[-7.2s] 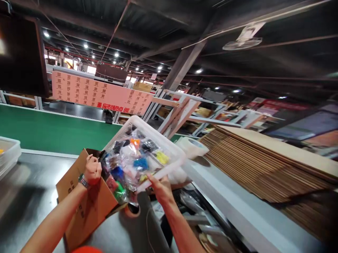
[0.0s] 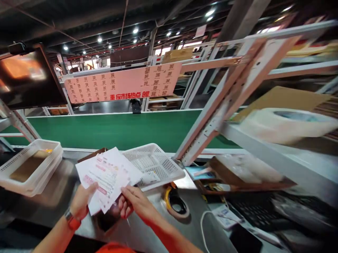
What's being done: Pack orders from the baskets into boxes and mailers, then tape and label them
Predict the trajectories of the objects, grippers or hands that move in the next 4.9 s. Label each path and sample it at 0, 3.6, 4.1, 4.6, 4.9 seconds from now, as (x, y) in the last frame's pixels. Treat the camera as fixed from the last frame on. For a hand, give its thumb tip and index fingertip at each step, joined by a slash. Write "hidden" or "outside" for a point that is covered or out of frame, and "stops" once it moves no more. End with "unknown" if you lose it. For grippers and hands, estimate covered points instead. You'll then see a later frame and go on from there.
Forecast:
bunch of printed paper slips: (107, 177) (70, 161) (95, 174) (105, 175) (109, 183)
left hand: (98, 181)/(98, 175) (81, 163)/(81, 159) (107, 176)/(105, 172) (98, 190)/(110, 185) (100, 196)/(111, 186)

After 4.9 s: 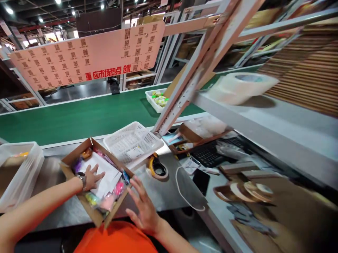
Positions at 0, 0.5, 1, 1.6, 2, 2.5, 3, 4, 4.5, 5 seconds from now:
brown cardboard box: (98, 183) (98, 178) (101, 177) (100, 175) (97, 177) (98, 174) (96, 180) (98, 182) (101, 185) (103, 185)
bunch of printed paper slips: (102, 175) (90, 168) (84, 167) (84, 167) (84, 167) (84, 167) hidden hidden hidden hidden
yellow tape dispenser with tape roll: (157, 167) (157, 167) (157, 167) (157, 167) (157, 167) (157, 167) (157, 167) (157, 167) (157, 166) (170, 174)
left hand: (95, 187)/(104, 174) (89, 172)/(95, 161) (80, 188)/(83, 171) (92, 177)/(93, 164) (102, 190)/(99, 169) (103, 188)/(99, 169) (104, 189)/(101, 169) (110, 197)/(107, 178) (112, 200)/(109, 180) (112, 197)/(111, 180)
right hand: (125, 204)/(124, 186) (98, 186)/(101, 170) (98, 185)/(101, 171) (105, 173)/(107, 161) (99, 166)/(103, 162) (116, 152)/(116, 151) (104, 174)/(101, 167) (114, 181)/(116, 163) (151, 170)/(156, 163) (171, 173)/(174, 168)

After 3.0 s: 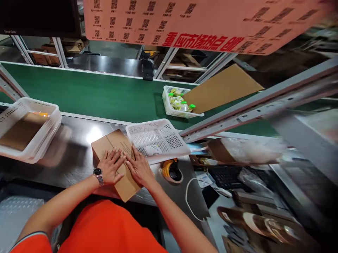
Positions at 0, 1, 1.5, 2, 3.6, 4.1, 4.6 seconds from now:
brown cardboard box: (119, 165) (115, 164) (114, 170) (115, 171) (122, 173) (119, 171) (116, 169)
yellow tape dispenser with tape roll: (172, 171) (172, 171) (175, 170) (196, 184) hidden (133, 168) (143, 177)
left hand: (125, 176)/(124, 156) (127, 184)/(129, 166) (129, 188)/(129, 169) (130, 185)/(132, 170) (109, 140)/(106, 145) unknown
right hand: (126, 162)/(123, 153) (140, 173)/(143, 155) (171, 172)/(178, 167) (206, 187)/(205, 181) unknown

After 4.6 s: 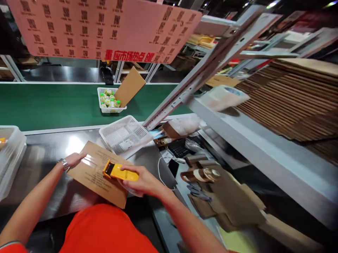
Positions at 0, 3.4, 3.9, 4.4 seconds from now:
brown cardboard box: (99, 176) (115, 167) stops
white basket with green-capped bottles and flat cardboard: (111, 100) (69, 140) (69, 179) (67, 184)
left hand: (89, 154)/(86, 164) (79, 159)/(78, 159) (92, 196)/(88, 178) (59, 201)/(55, 202)

